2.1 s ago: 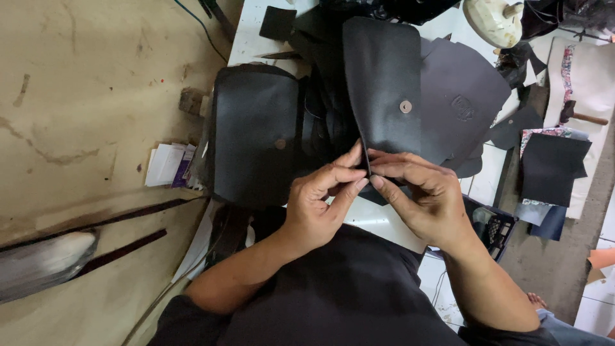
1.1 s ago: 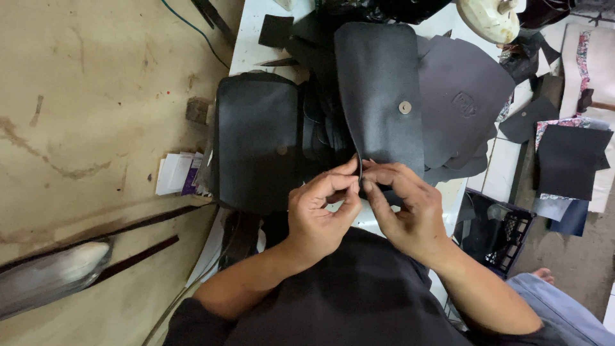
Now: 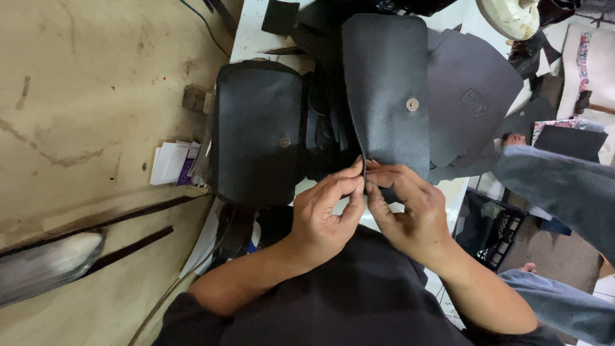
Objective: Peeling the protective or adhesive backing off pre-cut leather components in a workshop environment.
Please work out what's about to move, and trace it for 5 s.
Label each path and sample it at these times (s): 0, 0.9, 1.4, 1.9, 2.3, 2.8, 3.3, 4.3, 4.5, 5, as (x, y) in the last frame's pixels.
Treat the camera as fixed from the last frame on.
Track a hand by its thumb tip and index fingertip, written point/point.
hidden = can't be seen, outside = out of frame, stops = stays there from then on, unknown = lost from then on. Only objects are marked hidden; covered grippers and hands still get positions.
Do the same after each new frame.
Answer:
black leather flap with metal snap: (388, 96) (382, 98) (380, 99) (379, 99) (380, 93) (394, 95) (391, 105) (385, 109) (388, 105) (390, 103)
left hand: (362, 186)/(364, 179) (353, 182)/(353, 177) (355, 181)/(352, 174) (342, 186)/(347, 181) (338, 184)/(339, 179) (347, 178)/(348, 178) (356, 170)/(357, 175) (374, 182)/(367, 196) (378, 187)/(371, 198) (374, 186)/(364, 199)
right hand: (367, 182)/(362, 176) (360, 181)/(357, 180) (361, 181)/(357, 178) (355, 188)/(356, 171) (355, 185)/(357, 179) (370, 177)/(373, 175) (372, 183)/(371, 168) (379, 189)/(374, 184) (383, 186)/(379, 188) (389, 184)/(383, 186)

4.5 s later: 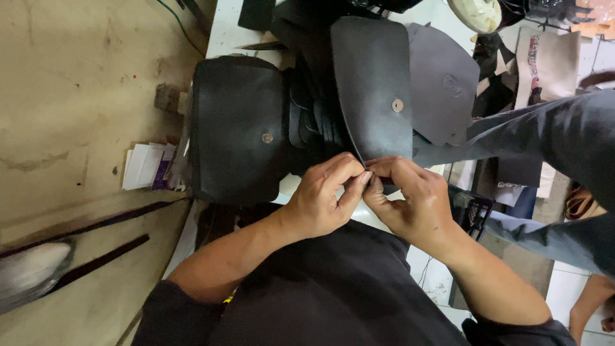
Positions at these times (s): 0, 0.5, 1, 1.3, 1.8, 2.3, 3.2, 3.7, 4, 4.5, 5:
black leather flap with metal snap: (374, 94) (376, 93) (373, 97) (367, 96) (366, 97) (363, 102) (351, 118) (357, 132) (368, 171) (361, 133) (376, 125)
left hand: (367, 174)/(361, 185) (363, 174)/(354, 187) (359, 176)/(351, 185) (358, 174)/(344, 185) (365, 177)/(361, 196) (370, 182)/(364, 200) (362, 192)/(339, 213) (369, 238)/(335, 244) (370, 266)/(361, 289) (368, 215)/(354, 236) (366, 208)/(344, 232)
right hand: (371, 174)/(368, 176) (377, 171)/(372, 173) (361, 174)/(378, 181) (358, 171)/(371, 185) (368, 167)/(376, 189) (356, 183)/(376, 193) (368, 195)/(384, 206) (358, 223)/(379, 230) (388, 258)/(411, 259) (386, 203)/(406, 212) (388, 202)/(414, 223)

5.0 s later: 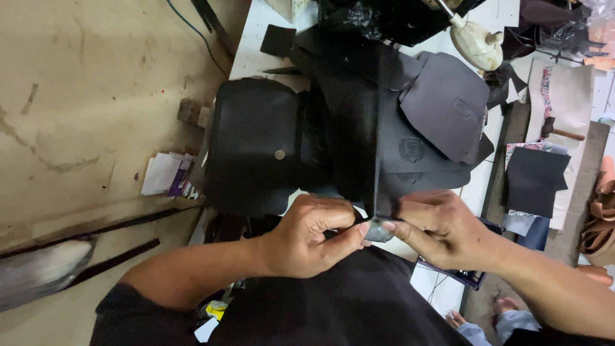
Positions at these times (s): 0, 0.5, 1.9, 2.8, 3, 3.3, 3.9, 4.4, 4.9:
black leather flap with metal snap: (381, 149) (407, 142) (334, 70) (367, 93) (360, 98) (379, 101) (405, 104) (398, 122) (439, 124)
leather panel with green strip: hidden (355, 202) (318, 161) (345, 176) (352, 198) (355, 208) (353, 210) (349, 208) (359, 191)
left hand: (368, 225)/(347, 246) (357, 210)/(340, 230) (329, 161)/(329, 165) (356, 180)/(351, 168) (347, 139)/(343, 95) (352, 159)/(362, 133) (352, 166)/(357, 137) (355, 151)/(348, 127) (362, 157)/(354, 139)
right hand: (389, 220)/(413, 242) (398, 197)/(418, 224) (361, 172)/(366, 122) (392, 164)/(388, 143) (383, 170)/(375, 152) (375, 171)/(391, 116) (402, 180)/(411, 185) (409, 207)/(413, 206) (491, 209)/(489, 215)

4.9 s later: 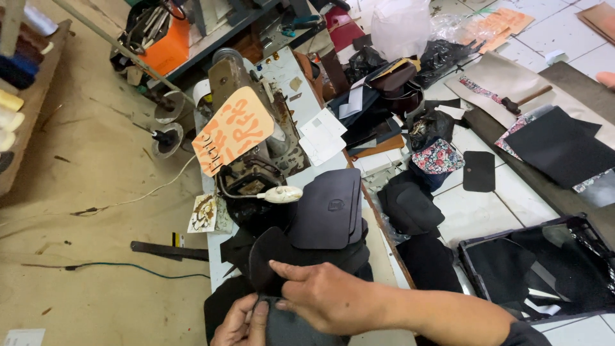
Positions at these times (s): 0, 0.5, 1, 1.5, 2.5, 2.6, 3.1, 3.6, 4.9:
black leather flap with metal snap: (269, 261) (296, 268) (291, 317) (301, 286) (281, 293) (282, 293) (248, 314) (267, 320) (287, 335)
leather panel with green strip: (283, 327) (301, 343) outside (237, 332) (219, 345) (221, 344) outside outside outside
left hand: (263, 304)/(257, 294) (283, 300)/(280, 284) (239, 309)/(225, 287) (199, 320)/(214, 318) (201, 330)/(217, 326) (203, 329)/(217, 325) (190, 330)/(162, 305) (186, 336)/(176, 324) (204, 343)/outside
right hand: (281, 308)/(304, 305) (283, 313)/(280, 252) (243, 310)/(240, 305) (271, 250)/(273, 262) (251, 278)/(269, 290) (248, 279)/(257, 290) outside/(194, 335) (237, 321)/(236, 325) (231, 338)/(233, 301)

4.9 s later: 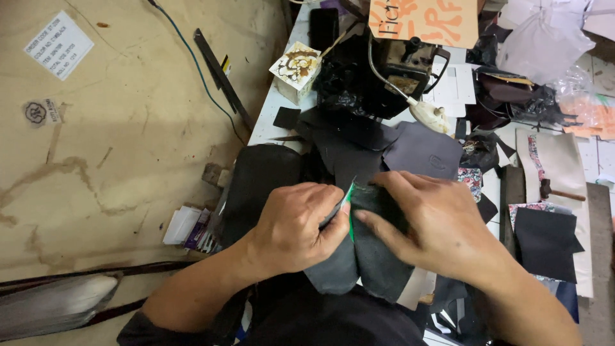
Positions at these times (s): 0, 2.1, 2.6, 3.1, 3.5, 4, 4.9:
black leather flap with metal snap: (380, 245) (496, 249) (395, 213) (277, 171) (275, 194) (264, 193) (264, 193)
leather panel with green strip: (334, 258) hidden (139, 224) (99, 271) (143, 242) (373, 234) (456, 195)
right hand: (361, 217)/(375, 185) (520, 236)/(531, 214) unknown

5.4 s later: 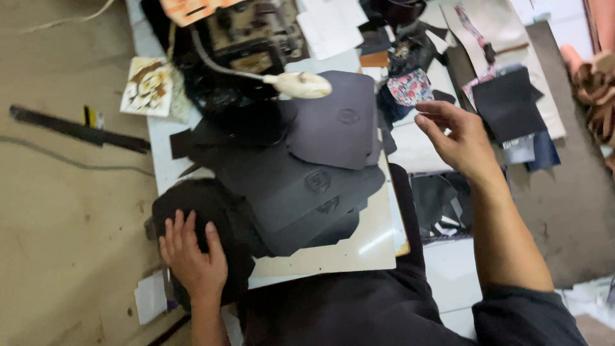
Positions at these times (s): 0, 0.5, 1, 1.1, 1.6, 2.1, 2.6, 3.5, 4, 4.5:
black leather flap with embossed logo and snap: (245, 125) (245, 125) (213, 115) (205, 118) (251, 185) (263, 202) (180, 191) (249, 201) (250, 201) (247, 196)
left hand: (209, 227)/(194, 214) (202, 229)/(188, 219) (201, 237)/(184, 225) (183, 243)/(167, 226) (198, 262)/(173, 216) (216, 273)/(191, 221) (163, 258)/(160, 277) (241, 253)/(245, 240) (238, 253)/(242, 246) (220, 252)/(209, 232)
right hand: (416, 122)/(414, 112) (273, 178)/(267, 147) (257, 130)/(246, 124) (270, 131)/(257, 122) (306, 188)/(301, 170) (273, 214)/(265, 167) (270, 192)/(245, 135) (243, 254)/(236, 244) (246, 242)/(241, 241) (228, 247)/(222, 236)

